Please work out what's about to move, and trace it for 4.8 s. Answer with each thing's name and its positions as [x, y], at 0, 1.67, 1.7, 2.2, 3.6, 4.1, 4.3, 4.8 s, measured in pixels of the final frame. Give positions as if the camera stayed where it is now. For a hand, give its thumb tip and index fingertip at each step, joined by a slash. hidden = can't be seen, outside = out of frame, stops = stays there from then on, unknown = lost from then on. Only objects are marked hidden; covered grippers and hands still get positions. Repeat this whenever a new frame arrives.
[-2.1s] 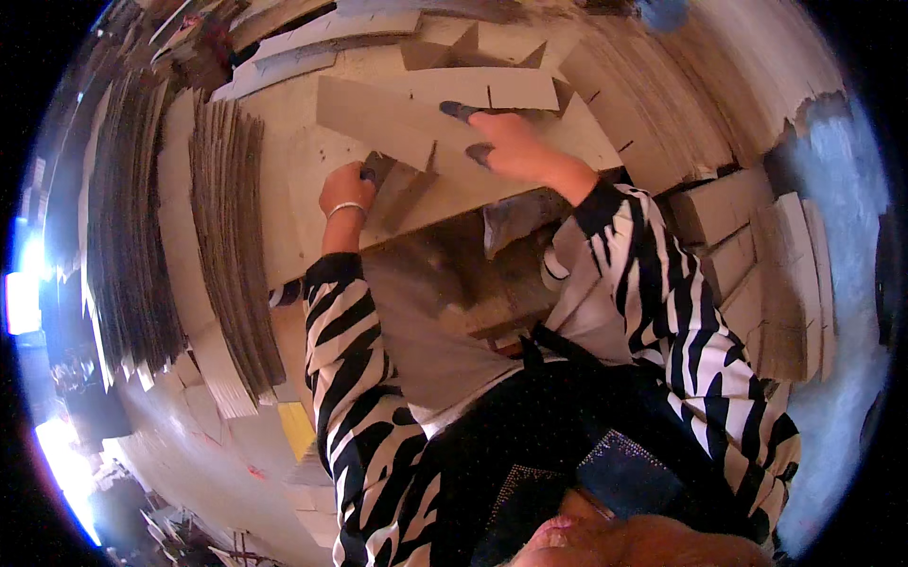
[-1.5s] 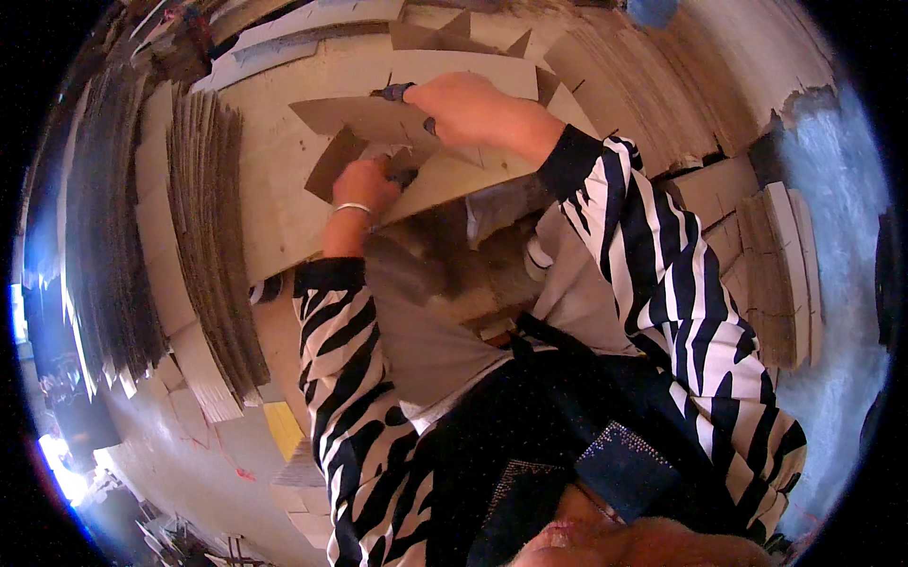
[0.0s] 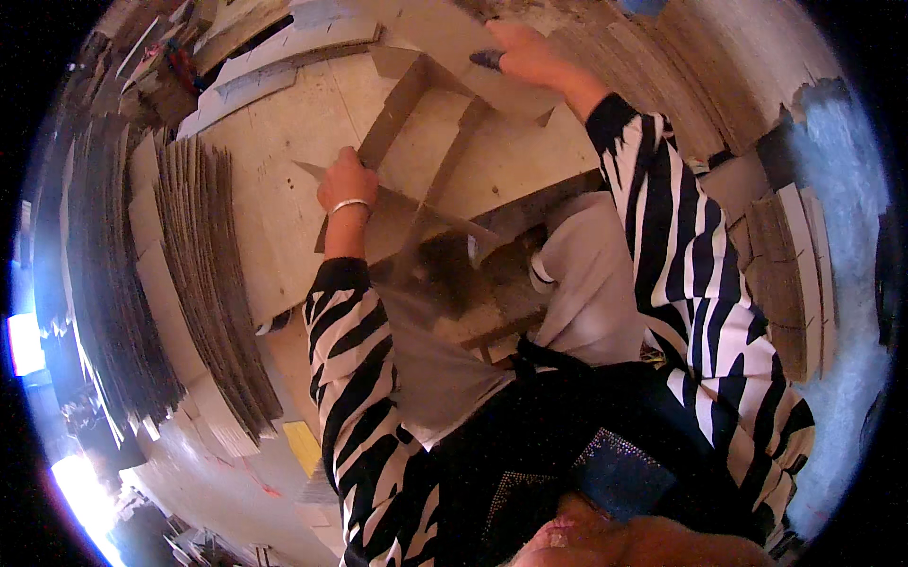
cardboard divider grid: [418, 159] [423, 141] [418, 126] [139, 245] hidden hidden hidden hidden
short slotted cardboard strip: hidden [599, 67] [599, 67] [615, 71] [635, 96] [633, 105] [638, 104] [616, 90]
stack of long slotted cardboard strips: hidden outside outside outside outside outside outside [332, 63]
left hand: [361, 170]/[353, 165] [415, 170]/[401, 135] [408, 157]/[395, 118] [170, 298]/[146, 271] [510, 25]/[515, 12] [443, 34]/[437, 19] [421, 6]/[421, 19] [266, 147]/[279, 140]
right hand: [484, 60]/[482, 33] [523, 105]/[516, 95] [567, 93]/[564, 77] [659, 121]/[663, 116] [686, 160]/[694, 146] [687, 159]/[688, 152] [688, 155]/[693, 147] [674, 149]/[664, 141]

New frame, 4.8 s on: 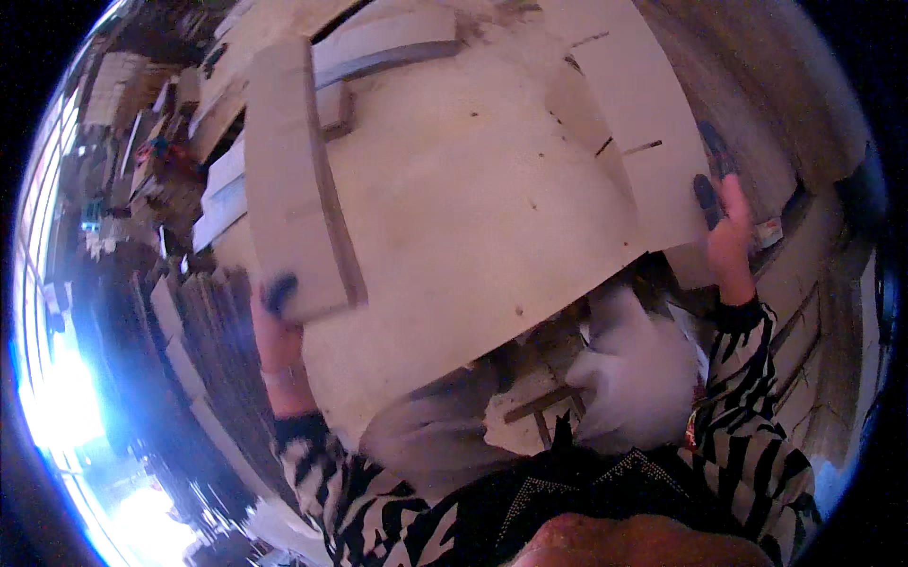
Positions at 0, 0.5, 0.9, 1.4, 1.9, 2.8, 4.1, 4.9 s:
short slotted cardboard strip: [638, 113] [593, 107] [385, 245] [410, 246] [392, 251] [381, 268] [347, 288] [356, 313]
stack of long slotted cardboard strips: [295, 177] [327, 388] [319, 418] stops
long slotted cardboard strip: hidden hidden hidden hidden hidden [437, 318] [431, 350] [429, 355]
left hand: [265, 286]/[276, 269] [354, 447]/[358, 438] [393, 491]/[395, 475] [433, 474]/[440, 464] [330, 353]/[314, 352] [422, 307]/[426, 305] [293, 332]/[287, 329] [285, 319]/[285, 316]
right hand: [714, 189]/[703, 175] [661, 146]/[660, 129] [477, 239]/[458, 225] [514, 257]/[496, 242] [486, 262]/[471, 254] [479, 267]/[457, 260] [466, 291]/[436, 283] [457, 304]/[441, 301]

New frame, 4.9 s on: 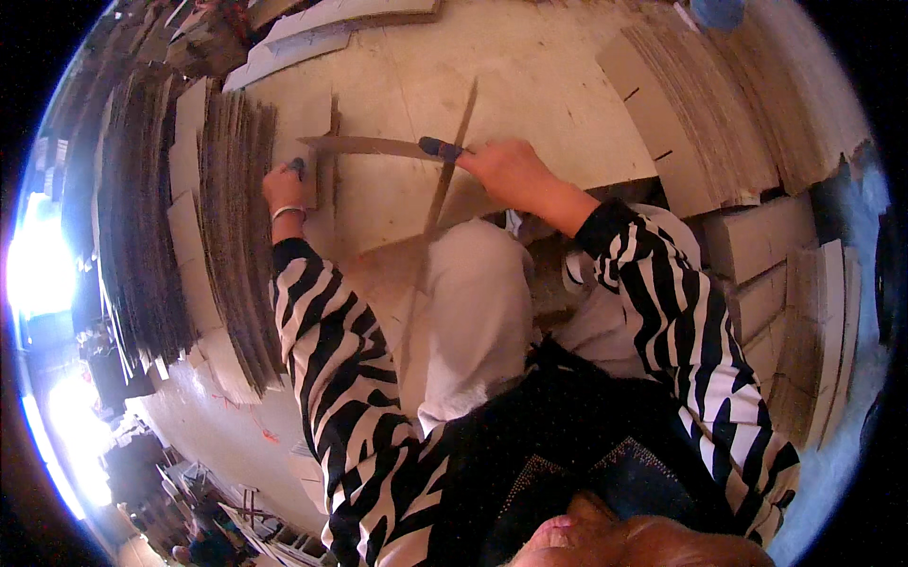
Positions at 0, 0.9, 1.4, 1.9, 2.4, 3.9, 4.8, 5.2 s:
short slotted cardboard strip: [386, 146] [410, 117] [496, 80] [512, 89] [504, 58] [539, 59] [552, 62] [537, 59]
long slotted cardboard strip: [433, 220] [438, 213] [480, 163] [492, 149] [450, 138] [511, 114] [528, 125] [490, 131]
long slotted cardboard strip: [312, 198] [377, 187] [434, 147] [440, 125] [409, 126] [442, 96] [466, 93] [442, 89]
short slotted cardboard strip: hidden hidden hidden [638, 111] [507, 68] [438, 126] [454, 149] [444, 161]
left hand: [293, 170]/[293, 169] [361, 146]/[359, 142] [397, 176]/[384, 142] [385, 243]/[375, 221] [364, 161]/[359, 145] [442, 184]/[443, 174] [444, 180]/[444, 168] [392, 130]/[384, 94]
right hand: [480, 169]/[467, 164] [511, 150]/[478, 134] [547, 116]/[535, 100] [679, 174]/[688, 146] [571, 117]/[581, 106] [518, 169]/[499, 151] [518, 197]/[510, 186] [570, 153]/[571, 125]

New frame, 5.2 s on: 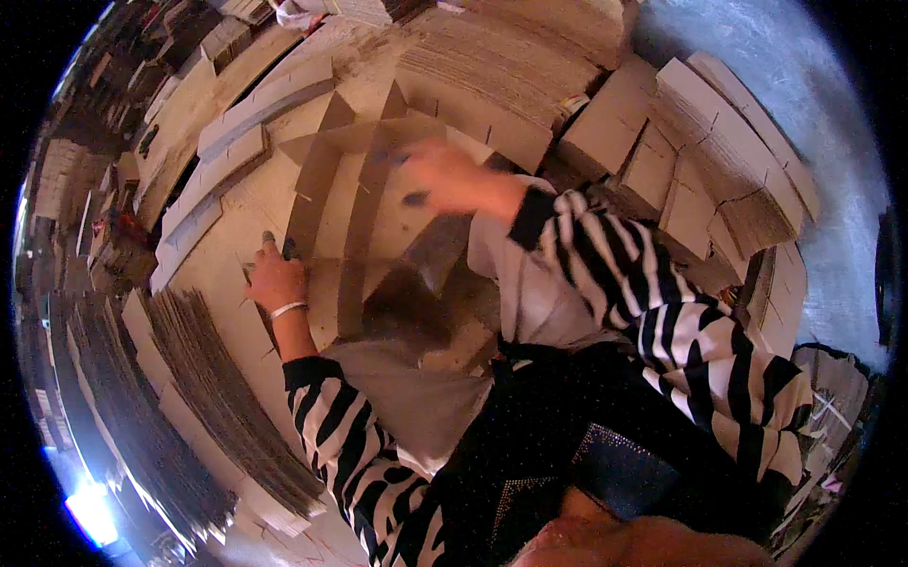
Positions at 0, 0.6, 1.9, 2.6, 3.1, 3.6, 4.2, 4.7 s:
short slotted cardboard strip: [362, 137] [343, 164] [357, 141] [344, 151] [367, 148] [371, 142] hidden hidden
long slotted cardboard strip: [360, 220] [358, 242] [363, 226] [358, 232] [373, 224] [381, 221] hidden hidden
long slotted cardboard strip: [305, 210] [299, 232] [304, 227] [293, 230] [306, 222] [314, 213] hidden hidden
short slotted cardboard strip: [348, 262] [340, 280] [348, 275] [339, 284] [343, 275] [340, 275] hidden hidden
short slotted cardboard strip: hidden [347, 124] [327, 191] [320, 203] [340, 206] [353, 204] hidden hidden
left hand: [288, 264]/[267, 238] [291, 270]/[283, 266] [304, 255]/[297, 256] [337, 249]/[330, 231] [363, 247]/[360, 232] [265, 288]/[254, 275] [319, 261]/[290, 224] [203, 429]/[175, 406]
right hand: [424, 197]/[409, 175] [406, 132]/[404, 120] [390, 188]/[374, 182] [402, 199]/[381, 194] [415, 203]/[396, 198] [442, 146]/[435, 134] [504, 145]/[498, 103] [511, 96]/[505, 79]

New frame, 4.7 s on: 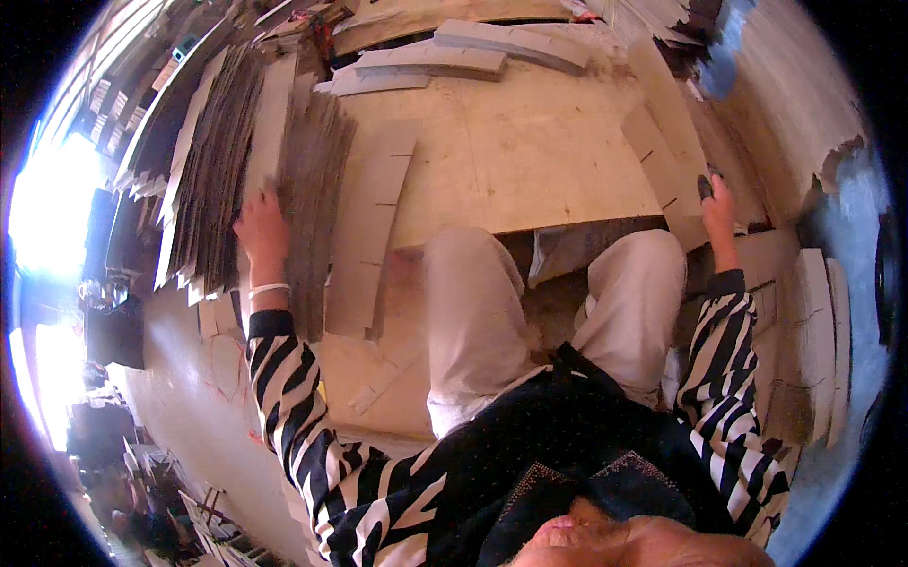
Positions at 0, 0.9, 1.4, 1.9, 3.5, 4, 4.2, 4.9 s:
short slotted cardboard strip: [674, 120] [510, 139] [497, 164] [529, 151] [569, 115] [585, 123] [570, 118] [588, 116]
long slotted cardboard strip: hidden [415, 214] [504, 235] [506, 214] [530, 172] [542, 177] [525, 171] [554, 165]
long slotted cardboard strip: hidden hidden hidden [372, 226] [488, 156] [480, 155] [472, 147] [497, 132]
short slotted cardboard strip: hidden hidden hidden hidden [610, 97] [500, 150] [488, 153] [493, 162]
left hand: [271, 222]/[265, 184] [422, 201]/[425, 189] [500, 206]/[506, 211] [393, 207]/[384, 196] [439, 196]/[437, 185] [440, 184]/[436, 176] [430, 177]/[424, 169] [488, 217]/[492, 207]
right hand: [709, 189]/[712, 174] [569, 195]/[563, 186] [554, 198]/[544, 190] [574, 186]/[569, 175] [659, 162]/[660, 146] [548, 170]/[540, 154] [530, 164]/[518, 150] [540, 201]/[527, 186]

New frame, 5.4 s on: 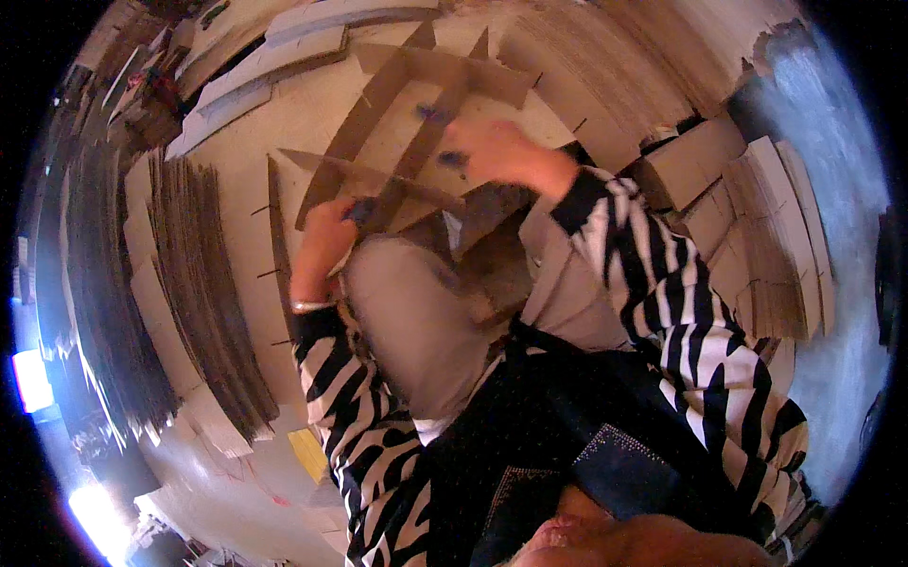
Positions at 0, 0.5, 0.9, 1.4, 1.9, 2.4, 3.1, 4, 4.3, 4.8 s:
short slotted cardboard strip: [447, 71] [424, 72] [424, 75] [425, 80] [425, 84] [412, 91] hidden hidden hidden hidden
long slotted cardboard strip: [426, 139] [407, 137] [412, 151] [418, 153] [416, 147] [409, 150] [416, 149] hidden hidden hidden
short slotted cardboard strip: [372, 179] [357, 187] [368, 188] [359, 189] [367, 183] [359, 191] [372, 205] hidden hidden hidden
short slotted cardboard strip: hidden [565, 72] [468, 28] [409, 91] [395, 99] [388, 109] [409, 131] hidden hidden hidden
short slotted cardboard strip: hidden hidden [429, 67] [445, 59] [445, 59] [445, 59] [424, 65] [489, 63] [498, 52] [413, 104]
left hand: [352, 217]/[359, 200] [329, 165]/[315, 156] [324, 167]/[311, 150] [325, 163]/[319, 155] [333, 161]/[326, 158] [332, 160]/[323, 159] [353, 174]/[338, 179] [374, 168]/[369, 150] [160, 261]/[158, 244] [192, 359]/[177, 338]
right hand: [469, 160]/[456, 131] [580, 61]/[588, 51] [505, 59]/[507, 51] [470, 100]/[457, 79] [463, 133]/[449, 120] [456, 132]/[441, 120] [476, 84]/[477, 82] [527, 78]/[532, 76] [533, 61]/[528, 52] [481, 114]/[475, 105]

